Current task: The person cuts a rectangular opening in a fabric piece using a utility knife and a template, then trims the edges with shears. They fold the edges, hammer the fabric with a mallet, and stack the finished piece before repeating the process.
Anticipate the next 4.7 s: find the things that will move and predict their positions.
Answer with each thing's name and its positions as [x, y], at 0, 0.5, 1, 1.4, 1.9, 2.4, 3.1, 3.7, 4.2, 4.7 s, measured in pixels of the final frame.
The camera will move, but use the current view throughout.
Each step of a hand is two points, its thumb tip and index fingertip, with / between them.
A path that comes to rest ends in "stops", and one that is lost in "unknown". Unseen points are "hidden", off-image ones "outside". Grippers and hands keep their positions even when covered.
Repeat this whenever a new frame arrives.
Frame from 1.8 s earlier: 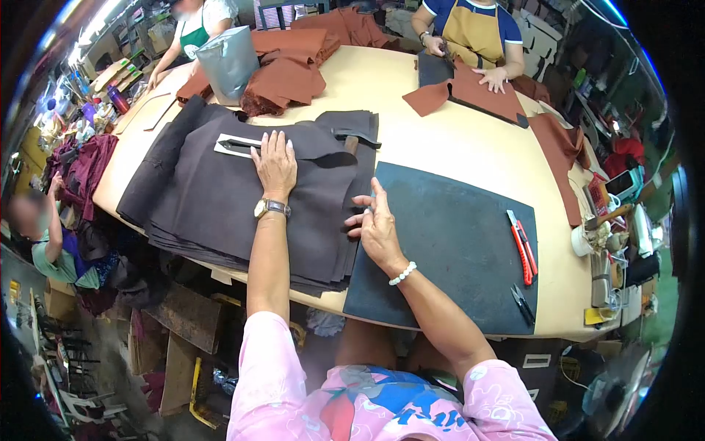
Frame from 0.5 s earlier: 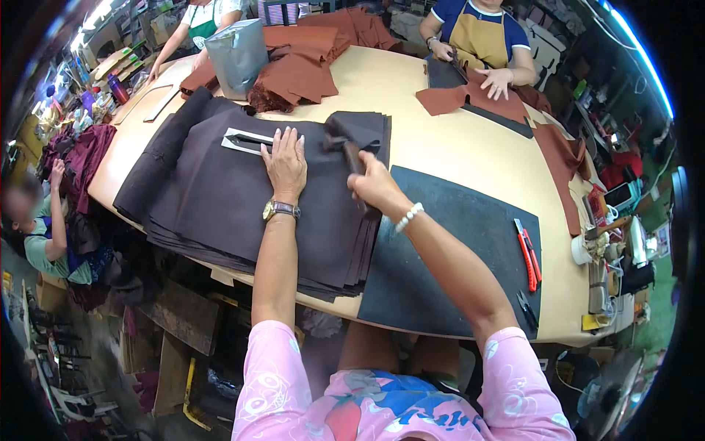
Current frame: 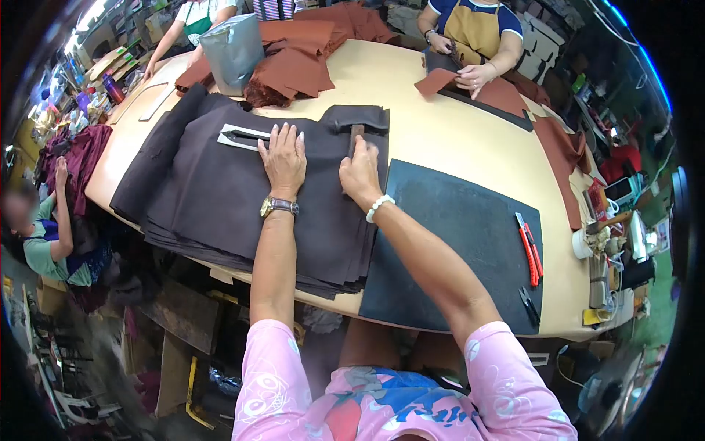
dark fabric piece with white slot frame: hidden [519, 395] [519, 395] [519, 395] [528, 418] [468, 331] [441, 231] [419, 255] [439, 270] [438, 272]
small black thread snips: [530, 306] [530, 306] [530, 306] [530, 306] [530, 306] [530, 306] [530, 306] [530, 306] [539, 320] [526, 316]
left hand: [301, 138]/[292, 127] [316, 141]/[305, 128] [382, 183]/[361, 147] [443, 279]/[430, 245] [451, 281]/[437, 247] [494, 337]/[493, 322] [467, 169]/[471, 138] [452, 286]/[448, 257] [501, 322]/[506, 296] [510, 347]/[522, 321]
right hand: [345, 158]/[358, 133] [434, 344]/[443, 321] [513, 392]/[524, 387] [509, 371]/[521, 363] [584, 405]/[582, 403] [530, 342]/[536, 322] [505, 288]/[505, 280] [479, 336]/[484, 319] [539, 322]/[541, 313] [537, 330]/[540, 320]

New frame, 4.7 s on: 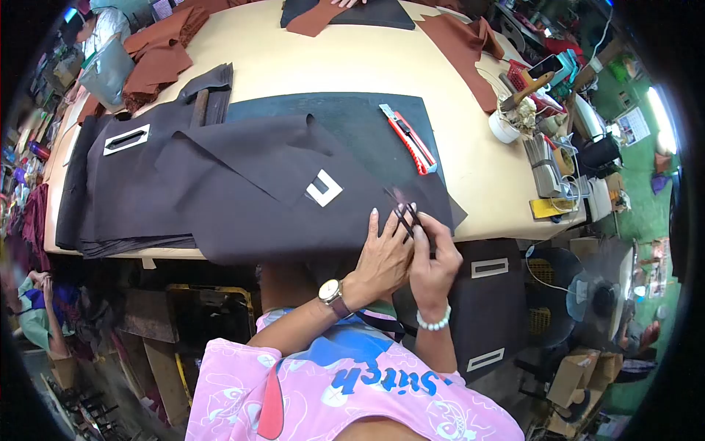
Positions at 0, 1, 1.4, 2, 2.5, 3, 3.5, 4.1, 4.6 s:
dark fabric piece with white slot frame: [308, 193] [289, 178] [285, 176] [283, 178] [285, 178] [286, 178] [286, 175] [300, 174] [293, 174]
red utility knife: [409, 140] [368, 141] [306, 159] [300, 162] [291, 148] [286, 152] [312, 183] [397, 153] [388, 147]
small black thread snips: [405, 214] [413, 205] [416, 202] [416, 202] [416, 202] [416, 202] [416, 202] [416, 202] [413, 194]
left hand: [414, 257]/[416, 223] [237, 94]/[246, 102] [275, 124]/[267, 98] [270, 140]/[266, 103] [271, 143]/[268, 103] [272, 141]/[268, 103] [271, 140]/[266, 102] [219, 143]/[189, 125] [200, 130]/[201, 135]
right hand: [422, 230]/[422, 215] [362, 167]/[380, 150] [317, 181]/[308, 145] [313, 179]/[302, 149] [312, 160]/[293, 138] [309, 156]/[292, 147] [344, 189]/[321, 172] [410, 152]/[414, 153] [421, 197]/[428, 188]

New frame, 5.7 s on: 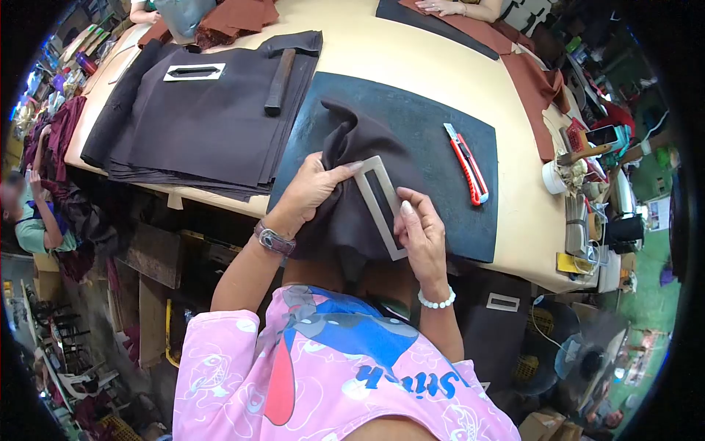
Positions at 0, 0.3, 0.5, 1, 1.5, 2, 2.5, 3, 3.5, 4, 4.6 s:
dark fabric piece with white slot frame: [366, 193] [373, 193] [377, 197] [375, 199] [377, 202] [393, 193] [402, 192] [402, 193] [401, 212] [393, 227] [356, 197]
small black thread snips: [416, 211] [393, 210] [397, 210] [395, 213] [396, 216] [397, 220] [406, 227] [406, 219] [411, 242] [430, 187] [455, 226]
left hand: [362, 165]/[362, 159] [376, 173]/[380, 166] [382, 177]/[386, 171] [382, 182]/[387, 173] [383, 185]/[388, 176] [381, 179]/[386, 173] [391, 191]/[395, 180] [392, 190]/[397, 177] [403, 199]/[408, 192] [390, 199]/[396, 194] [310, 165]/[297, 142]
right hand: [404, 204]/[398, 194] [403, 205]/[401, 209] [404, 202]/[405, 207] [400, 203]/[403, 209] [401, 206]/[403, 210] [409, 218]/[402, 229] [419, 213]/[415, 223] [412, 216]/[412, 223] [421, 234]/[412, 213] [401, 194]/[405, 199] [435, 224]/[437, 222]

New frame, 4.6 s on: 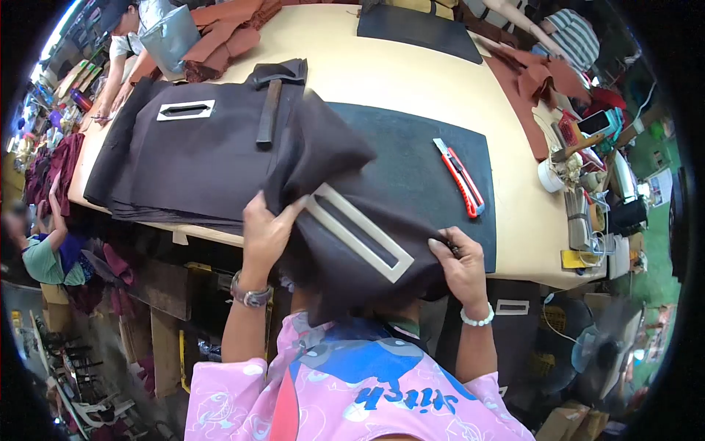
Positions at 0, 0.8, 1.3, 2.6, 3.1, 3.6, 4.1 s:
dark fabric piece with white slot frame: [350, 226] [176, 232] [352, 225] [365, 227] [361, 224] [362, 225] [368, 226]
small black thread snips: [449, 245] [454, 232] hidden [414, 247] [411, 254] [409, 246] [415, 256]
left hand: [303, 199]/[288, 177] [145, 191]/[145, 182] [381, 161]/[382, 166] [387, 192]/[387, 181] [387, 206]/[389, 202] [391, 210]/[393, 210] [395, 215]/[397, 210]
right hand: [431, 243]/[432, 241] [435, 230]/[444, 227] [419, 249]/[408, 236] [423, 230]/[416, 227] [418, 236]/[417, 235] [419, 235]/[420, 235] [424, 241]/[424, 240]

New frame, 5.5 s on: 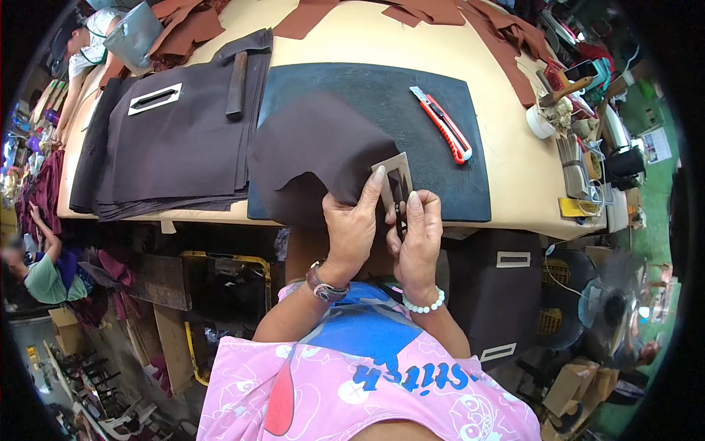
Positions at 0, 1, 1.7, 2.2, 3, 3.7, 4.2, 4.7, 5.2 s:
dark fabric piece with white slot frame: [347, 174] [347, 171] [347, 176] [333, 173] [330, 194] [328, 202] [333, 201] [325, 194] [316, 198]
small black thread snips: [400, 212] hidden [471, 192] stops
left hand: [381, 171]/[384, 173] [370, 162]/[369, 153] [373, 173]/[375, 163] [349, 162]/[347, 150] [209, 187]/[187, 171] [350, 187]/[354, 180] [349, 187]/[355, 181] [315, 179]/[311, 170] [308, 184]/[295, 155]
right hand: [416, 194]/[410, 198] [447, 185]/[450, 181] [392, 180]/[392, 172] [385, 151]/[389, 142] [395, 191]/[388, 161] [393, 197]/[387, 179] [393, 188]/[398, 162] [375, 184]/[386, 144] [313, 180]/[319, 131]

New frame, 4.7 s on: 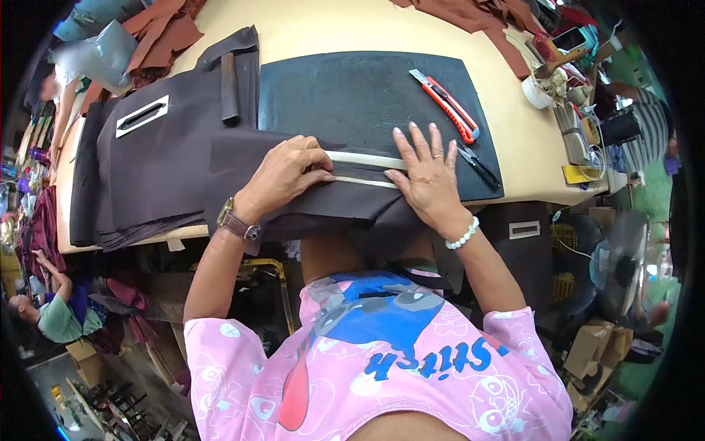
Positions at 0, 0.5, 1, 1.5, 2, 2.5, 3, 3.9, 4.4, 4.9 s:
dark fabric piece with white slot frame: [342, 190] [334, 194] [324, 192] [323, 79] [368, 134] [369, 137] [367, 140] [357, 148] [353, 151] [359, 143]
left hand: [330, 176]/[325, 168] [323, 182]/[306, 154] [324, 193]/[289, 146] [338, 125]/[342, 116] [398, 165]/[386, 151] [385, 177]/[386, 170] [382, 182]/[382, 175] [328, 204]/[323, 197] [310, 211]/[300, 199] [259, 109]/[247, 99]
right hand: [390, 173]/[397, 132] [326, 176]/[327, 126] [294, 146]/[299, 135] [422, 63]/[431, 51] [444, 145]/[443, 131] [416, 172]/[409, 158] [401, 166]/[400, 143] [348, 189]/[346, 158] [329, 201]/[325, 167] [309, 113]/[310, 89]

